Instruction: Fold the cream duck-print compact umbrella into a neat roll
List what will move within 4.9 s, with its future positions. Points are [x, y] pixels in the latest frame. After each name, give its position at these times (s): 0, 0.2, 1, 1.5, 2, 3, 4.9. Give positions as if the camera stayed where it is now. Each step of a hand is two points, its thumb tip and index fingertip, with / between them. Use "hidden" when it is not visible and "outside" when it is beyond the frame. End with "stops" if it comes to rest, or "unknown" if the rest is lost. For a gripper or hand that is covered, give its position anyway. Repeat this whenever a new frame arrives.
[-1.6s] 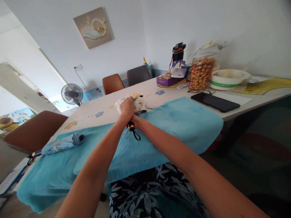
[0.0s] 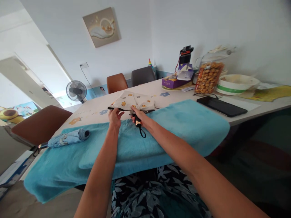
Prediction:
left hand: [118, 108]/[116, 106] [121, 107]/[121, 106] [128, 111]/[126, 107] [120, 108]/[117, 108] [120, 109]/[120, 110] [121, 106]/[123, 106] [126, 106]/[127, 109]

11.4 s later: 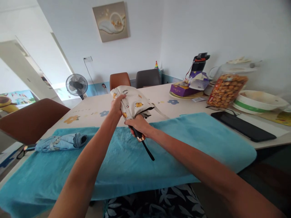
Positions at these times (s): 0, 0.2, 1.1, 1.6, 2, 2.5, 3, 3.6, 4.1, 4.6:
cream duck-print compact umbrella: [131, 108] [130, 103] [144, 111] [143, 110] [142, 107] [141, 109] [140, 111] [136, 112] [136, 111] [145, 104]
left hand: [126, 95]/[124, 94] [125, 92]/[123, 91] [152, 111]/[153, 104] [131, 97]/[137, 91] [124, 95]/[129, 93] [120, 105]/[125, 97] [128, 99]/[129, 96] [120, 97]/[123, 103] [117, 100]/[118, 103] [146, 97]/[144, 96]
right hand: [125, 123]/[129, 125] [126, 119]/[127, 119] [134, 118]/[135, 121] [133, 121]/[136, 123] [136, 114]/[139, 118] [139, 113]/[141, 119] [137, 118]/[137, 120] [136, 119]/[138, 122] [138, 116]/[139, 120] [139, 117]/[141, 119]

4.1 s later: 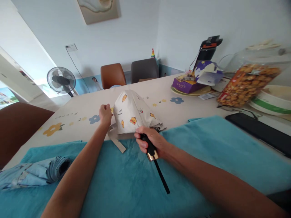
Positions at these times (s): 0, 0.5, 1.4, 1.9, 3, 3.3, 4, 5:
cream duck-print compact umbrella: [133, 119] [145, 112] [144, 120] [143, 126] [137, 122] [137, 124] [143, 121] [134, 126]
left hand: [108, 104]/[109, 107] [145, 103]/[142, 99] [135, 104]/[124, 94] [149, 122]/[153, 116] unknown
right hand: [136, 130]/[139, 136] [137, 130]/[141, 135] [131, 131]/[133, 135] [132, 135]/[133, 136] [133, 125]/[135, 137] [132, 132]/[135, 137] [134, 135]/[136, 136] [127, 142]/[129, 145]

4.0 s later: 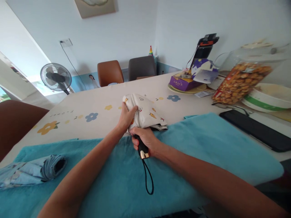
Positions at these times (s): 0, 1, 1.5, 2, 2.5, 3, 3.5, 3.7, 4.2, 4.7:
cream duck-print compact umbrella: [140, 118] [131, 123] [126, 117] [138, 115] [138, 114] [131, 111] [128, 113] [128, 111] [130, 106] [130, 105]
left hand: [137, 106]/[132, 101] [119, 103]/[120, 103] [112, 95]/[116, 96] [144, 119]/[145, 110] [128, 105]/[131, 99] [106, 95]/[111, 87] [100, 101]/[106, 103] [96, 106]/[102, 106] [121, 98]/[125, 92] [124, 94]/[114, 90]
right hand: [130, 132]/[133, 133] [123, 139]/[126, 142] [119, 133]/[118, 132] [126, 120]/[126, 122] [124, 125]/[125, 126] [123, 122]/[125, 126] [128, 112]/[127, 123] [127, 113]/[127, 123] [126, 118]/[131, 122] [123, 124]/[129, 130]

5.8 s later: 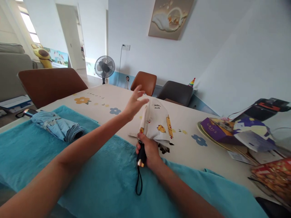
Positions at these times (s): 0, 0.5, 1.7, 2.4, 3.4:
cream duck-print compact umbrella: [151, 126] [153, 132] [148, 128] [152, 128] [157, 128]
left hand: [150, 101]/[146, 89] [159, 137]/[164, 132] [129, 113]/[129, 109] [128, 119]/[130, 116] [160, 116]/[153, 105]

